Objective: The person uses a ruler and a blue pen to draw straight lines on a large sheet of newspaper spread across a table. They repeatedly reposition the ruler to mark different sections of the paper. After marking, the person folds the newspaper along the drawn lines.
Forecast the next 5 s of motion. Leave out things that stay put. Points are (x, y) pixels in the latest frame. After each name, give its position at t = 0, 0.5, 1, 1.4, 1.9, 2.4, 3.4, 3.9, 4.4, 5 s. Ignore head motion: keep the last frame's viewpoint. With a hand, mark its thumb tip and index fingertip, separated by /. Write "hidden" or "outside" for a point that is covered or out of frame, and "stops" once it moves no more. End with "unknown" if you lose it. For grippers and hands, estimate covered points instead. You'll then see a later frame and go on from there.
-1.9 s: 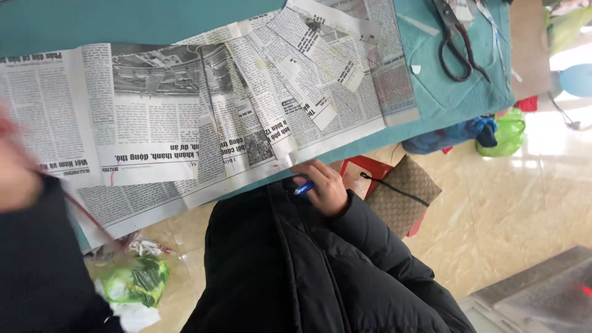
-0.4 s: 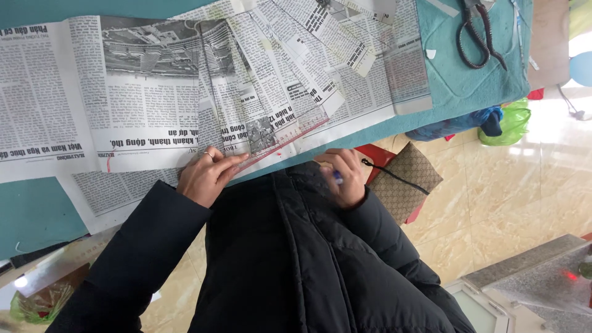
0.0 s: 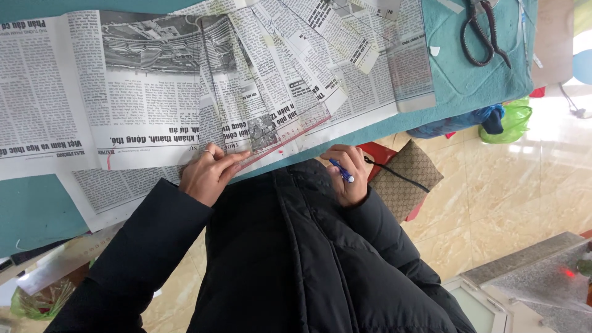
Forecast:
clear ruler with red markings: (182, 191) (183, 191) (183, 190) (183, 191) (183, 192) (181, 192) (3, 103) (237, 52) (253, 40) (259, 46)
blue pen: (341, 170) (339, 170) (358, 138) (355, 138) (350, 136) (349, 135) (360, 177) (356, 179) (349, 184) (346, 187)
left hand: (239, 165)/(247, 155) (239, 165)/(247, 155) (238, 165)/(247, 155) (239, 167)/(248, 155) (239, 168)/(247, 155) (239, 167)/(248, 155) (49, 50)/(42, 59) (244, 59)/(250, 67) (269, 59)/(249, 18) (274, 68)/(250, 19)
right hand: (329, 168)/(321, 157) (328, 169)/(320, 158) (352, 134)/(346, 132) (339, 129)/(343, 131) (334, 125)/(338, 126) (333, 124)/(337, 126) (350, 170)/(342, 164) (339, 172)/(352, 174) (332, 182)/(346, 182) (327, 183)/(342, 183)

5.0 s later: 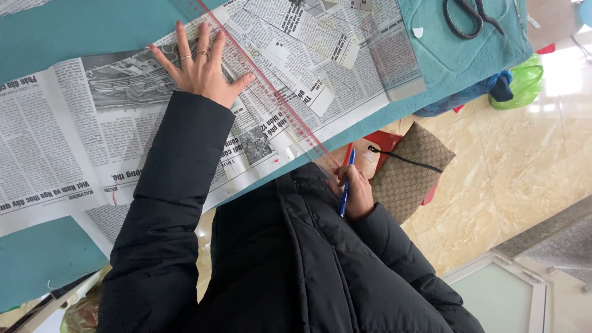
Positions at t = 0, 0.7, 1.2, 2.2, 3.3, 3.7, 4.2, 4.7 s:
clear ruler with red markings: (235, 59) (238, 61) (238, 62) (240, 63) (241, 66) (239, 66) (209, 99) (90, 245)
blue pen: (347, 183) (368, 176) (344, 139) (326, 114) (328, 122) (343, 161) (334, 194) (301, 216)
left hand: (253, 78)/(222, 34) (262, 86)/(219, 34) (262, 85)/(220, 33) (261, 85)/(220, 32) (263, 86)/(221, 33) (263, 86)/(221, 35) (221, 113)/(159, 106) (41, 266)/(56, 236)
right hand: (328, 182)/(342, 180) (354, 169)/(357, 158) (330, 138)/(331, 132) (310, 116)/(315, 120) (312, 123)/(317, 124) (341, 166)/(341, 160) (319, 195)/(323, 170) (286, 226)/(280, 197)

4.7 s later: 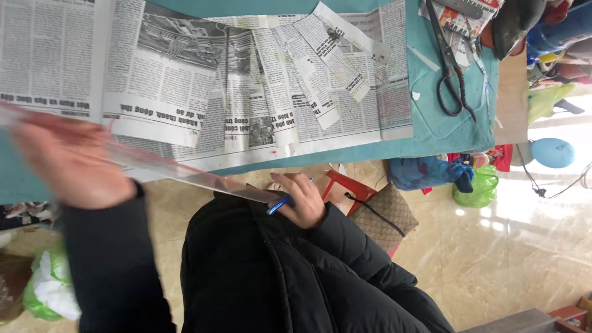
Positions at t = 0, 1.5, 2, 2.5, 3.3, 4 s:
clear ruler with red markings: (83, 141) (74, 161) (74, 165) (73, 162) (84, 157) (86, 153)
blue pen: (285, 200) (264, 178) (253, 184) (253, 188) (251, 188) (257, 184)
left hand: (31, 134)/(57, 118) (128, 156)/(146, 146) (129, 160)/(146, 147) (129, 157)/(146, 143) (127, 151)/(146, 138) (130, 149)/(149, 134)
right hand: (268, 205)/(273, 176) (257, 176)/(266, 180) (249, 183)/(249, 177) (245, 177)/(247, 176) (240, 179)/(244, 176) (248, 180)/(248, 172)

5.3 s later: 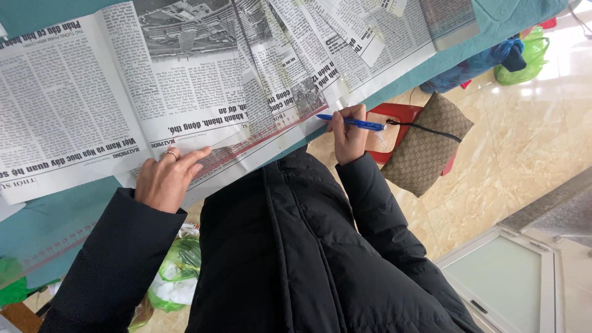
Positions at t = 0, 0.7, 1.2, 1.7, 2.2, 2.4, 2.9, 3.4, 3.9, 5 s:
clear ruler with red markings: (168, 188) (169, 188) (169, 189) (160, 187) (209, 84) (234, 33) (256, 25) (258, 15) (261, 18) (263, 23)
blue pen: (352, 121) (349, 120) (348, 119) (367, 139) (340, 156) (340, 169) (347, 171) (346, 168) (346, 166) (347, 162)
left hand: (200, 167)/(210, 146) (199, 168)/(208, 148) (200, 167)/(208, 147) (185, 170)/(192, 145) unknown
right hand: (336, 112)/(339, 114) (335, 110)/(336, 114) (332, 110)/(335, 113) (361, 130)/(355, 122) (320, 160)/(332, 154) (324, 162)/(334, 164) (327, 162)/(345, 167) (329, 158)/(343, 165) (330, 156)/(341, 163) (330, 156)/(343, 160)

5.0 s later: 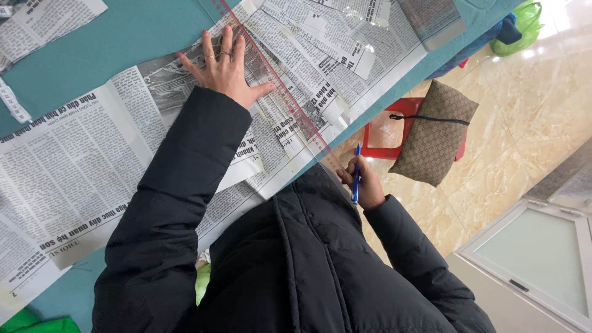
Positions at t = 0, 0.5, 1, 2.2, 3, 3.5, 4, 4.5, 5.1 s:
clear ruler with red markings: (255, 63) (254, 60) (254, 60) (255, 63) (257, 63) (263, 75) (190, 111) (147, 202) (122, 224)
blue pen: (356, 174) (340, 82) (272, 24) (348, 140) (349, 139) (348, 175) (313, 212) (271, 220) (262, 212)
left hand: (276, 88)/(240, 35) (276, 88)/(238, 36) (275, 85)/(240, 34) (277, 85)/(241, 36) (275, 85)/(241, 36) (270, 81)/(223, 52) (172, 99)/(132, 71) (170, 190)/(153, 185) (161, 211)/(137, 213)
right hand: (339, 170)/(352, 172) (324, 77)/(324, 77) (255, 26)/(259, 25) (334, 141)/(341, 140) (345, 139)/(344, 139) (331, 181)/(337, 152) (304, 208)/(300, 185) (269, 219)/(266, 198) (263, 214)/(259, 198)

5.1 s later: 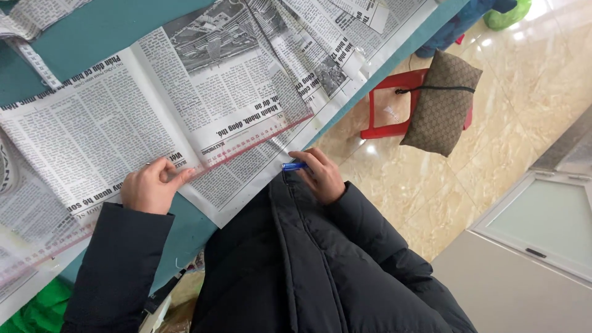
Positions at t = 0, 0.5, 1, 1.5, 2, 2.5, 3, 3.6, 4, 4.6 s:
blue pen: (294, 166) (295, 168) (293, 169) (295, 171) (299, 168) (315, 171) (336, 165) (334, 125) stops
left hand: (193, 173)/(170, 177) (191, 168)/(166, 184) (192, 173)/(165, 189) stops
right hand: (295, 168)/(290, 152) (296, 171)/(290, 157) (296, 171)/(289, 159) (294, 170)/(291, 159) (301, 167)/(297, 156) (310, 159)/(303, 152) (331, 159)/(315, 145) (311, 117)/(317, 120) stops

